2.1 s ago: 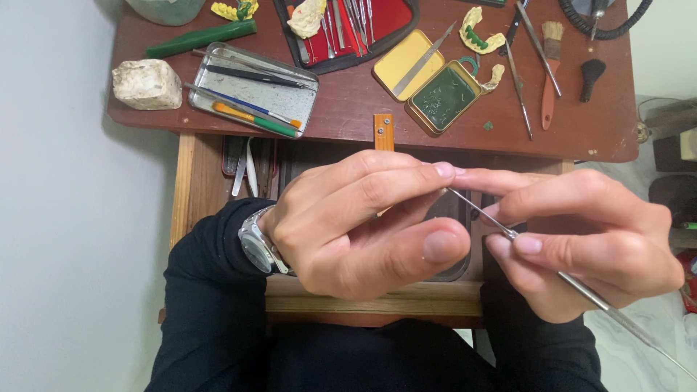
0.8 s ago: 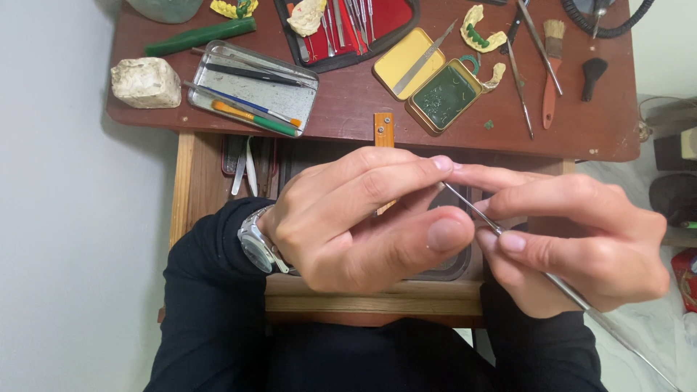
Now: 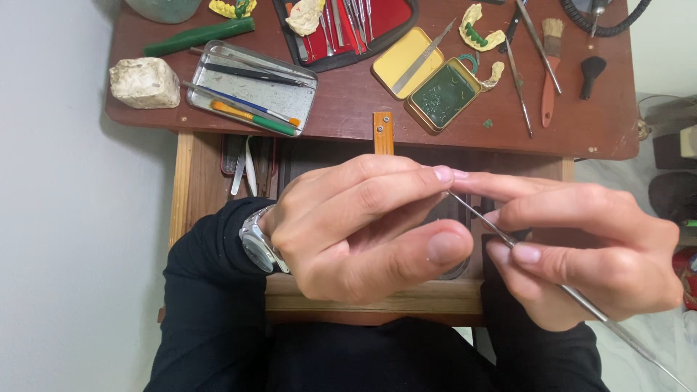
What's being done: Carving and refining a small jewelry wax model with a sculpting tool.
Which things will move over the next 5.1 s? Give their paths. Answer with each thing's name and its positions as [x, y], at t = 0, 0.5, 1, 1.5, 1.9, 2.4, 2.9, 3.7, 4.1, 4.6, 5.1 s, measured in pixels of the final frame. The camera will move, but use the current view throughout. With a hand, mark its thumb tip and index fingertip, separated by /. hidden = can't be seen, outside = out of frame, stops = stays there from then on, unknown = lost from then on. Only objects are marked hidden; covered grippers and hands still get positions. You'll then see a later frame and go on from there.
metal double-ended sculpting tool: [575, 295] [575, 292] [565, 288] [574, 288] [573, 278] [571, 281] [563, 292] [579, 304] [563, 300] [550, 297] [549, 290]
left hand: [460, 226]/[459, 234] [462, 219]/[461, 229] [467, 233]/[462, 234] [460, 233]/[455, 239] [434, 222]/[436, 201] [429, 224]/[434, 201] [445, 225]/[442, 198] [430, 233]/[446, 213] [443, 187]/[447, 194] [442, 190]/[442, 193] [449, 199]/[442, 197]
right hand: [485, 250]/[537, 266] [490, 248]/[534, 263] [485, 242]/[523, 255] [490, 244]/[532, 258] [492, 241]/[542, 256] [483, 245]/[534, 256] [491, 257]/[515, 258] [508, 267]/[540, 275] [495, 270]/[533, 271] [488, 272]/[511, 265] [485, 250]/[509, 252]

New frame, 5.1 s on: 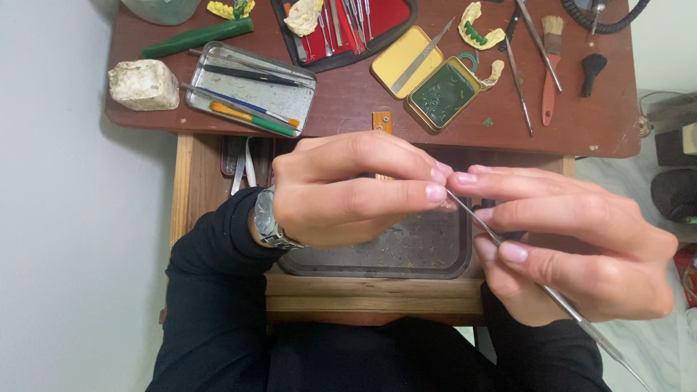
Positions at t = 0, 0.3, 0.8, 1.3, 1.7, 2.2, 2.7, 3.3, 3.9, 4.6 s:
metal double-ended sculpting tool: [549, 291] [548, 288] [567, 292] [565, 287] [563, 287] [564, 284] [559, 283] [560, 289] [559, 289] [555, 286]
left hand: [447, 200]/[440, 198] [436, 186]/[437, 195] [431, 180]/[437, 191] [430, 177]/[437, 187] [430, 176]/[434, 185] [432, 179]/[433, 185] [427, 176]/[430, 185] [430, 177]/[436, 182] [432, 182]/[436, 186] [429, 183]/[431, 188]
right hand: [484, 250]/[508, 253] [476, 245]/[507, 248] [478, 248]/[521, 257] [483, 248]/[526, 253] [480, 248]/[528, 257] [483, 248]/[531, 253] [482, 249]/[519, 246] [485, 247]/[527, 252] [489, 246]/[524, 253] [482, 249]/[521, 249]

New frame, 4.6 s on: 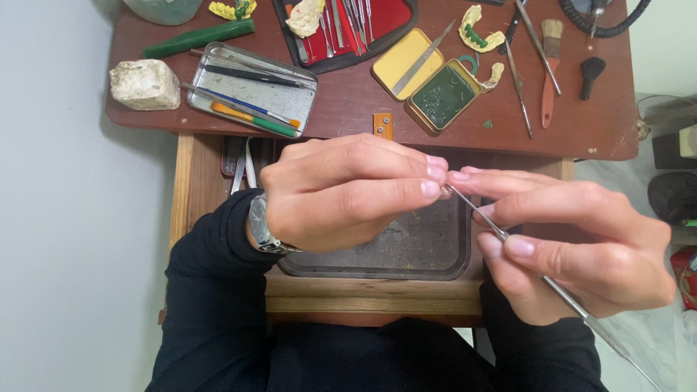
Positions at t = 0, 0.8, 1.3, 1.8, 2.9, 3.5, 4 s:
right hand: [483, 249]/[522, 250] [488, 252]/[526, 257] [487, 251]/[522, 252] [493, 256]/[536, 258] [486, 248]/[524, 252] [491, 253]/[527, 254] [484, 245]/[517, 248]

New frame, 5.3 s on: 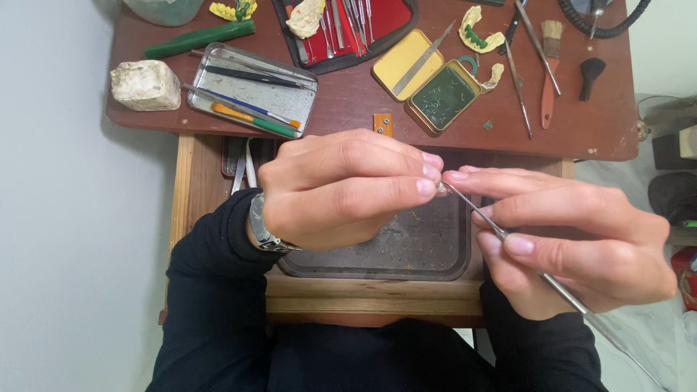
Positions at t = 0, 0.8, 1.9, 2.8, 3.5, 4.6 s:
metal double-ended sculpting tool: [555, 284] [558, 285] [559, 288] [553, 286] [675, 65] [579, 237]
small green wax model: [441, 188] [442, 188] [439, 190] [439, 189] hidden [436, 152]
black soft dusting brush: [590, 76] [590, 76] [590, 76] [590, 76] [590, 76] [465, 180]
left hand: [427, 184]/[427, 188] [425, 180]/[430, 188] [427, 182]/[431, 188] [424, 182]/[429, 184] [393, 206]/[392, 203] [433, 159]/[443, 110]
right hand: [487, 250]/[525, 250] [489, 248]/[527, 248] [479, 242]/[519, 249] [479, 243]/[515, 246] [626, 28]/[639, 56] [460, 213]/[536, 224]

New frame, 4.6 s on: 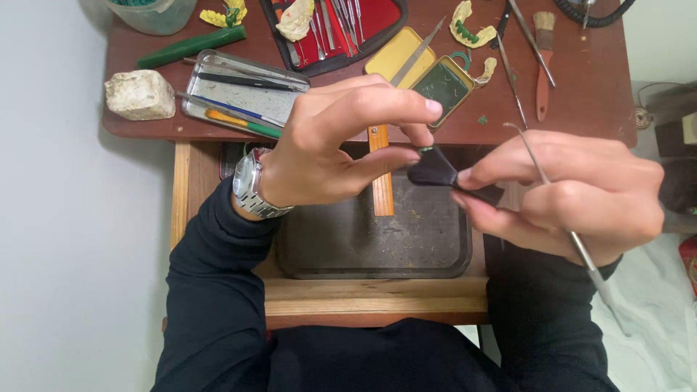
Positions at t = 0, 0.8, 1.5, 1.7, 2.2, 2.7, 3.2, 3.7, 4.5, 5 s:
metal double-ended sculpting tool: [571, 231] [569, 245] [637, 249] [627, 256] [579, 241] [655, 99] [601, 40] [606, 210] [548, 272] [538, 284]
small green wax model: [425, 150] [426, 162] [428, 171] [430, 171] [429, 176] [430, 184] [424, 181] [414, 165] [413, 199] [416, 212]
black soft dusting brush: [453, 177] [461, 191] [503, 191] [499, 188] [469, 171] [571, 37] [559, 52] [549, 52] stops
left hand: [423, 158]/[429, 108] [426, 183]/[438, 145] [422, 182]/[431, 142] [422, 180]/[434, 141] [429, 191]/[439, 153] [424, 200]/[432, 156] [417, 193]/[418, 173] [402, 179]/[401, 154] [410, 219]/[394, 196] [414, 223]/[395, 211]
right hand: [452, 211]/[528, 219] [461, 212]/[540, 237] [513, 219]/[596, 238] [502, 208]/[579, 247] [480, 205]/[545, 235] [589, 37]/[631, 57] [562, 34]/[604, 50] [549, 188]/[595, 178] [469, 247]/[525, 241] [466, 249]/[507, 260]

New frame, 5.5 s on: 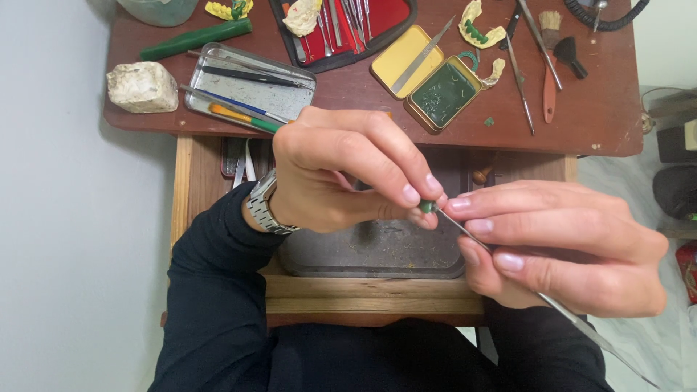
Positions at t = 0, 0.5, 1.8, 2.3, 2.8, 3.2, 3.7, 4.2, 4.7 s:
metal double-ended sculpting tool: [544, 297] [548, 293] [538, 296] [532, 297] [540, 301] [525, 300] [524, 297] [531, 292] [528, 288]
small green wax model: [427, 206] [426, 204] [424, 206] [422, 202] [427, 195] [428, 205] [431, 201] [438, 193] [440, 191]
left hand: [426, 222]/[406, 202] [427, 220]/[405, 197] [422, 223]/[389, 196] [420, 215]/[388, 194] [421, 218]/[409, 206] [426, 213]/[409, 212] [419, 213]/[403, 207] [433, 209]/[405, 202] [429, 200]/[409, 200]
right hand: [468, 244]/[509, 262] [467, 245]/[518, 254] [455, 238]/[499, 256] [448, 235]/[495, 255] [469, 256]/[517, 269] [452, 249]/[502, 265] [453, 247]/[500, 259] [452, 244]/[512, 257] [453, 236]/[506, 250]

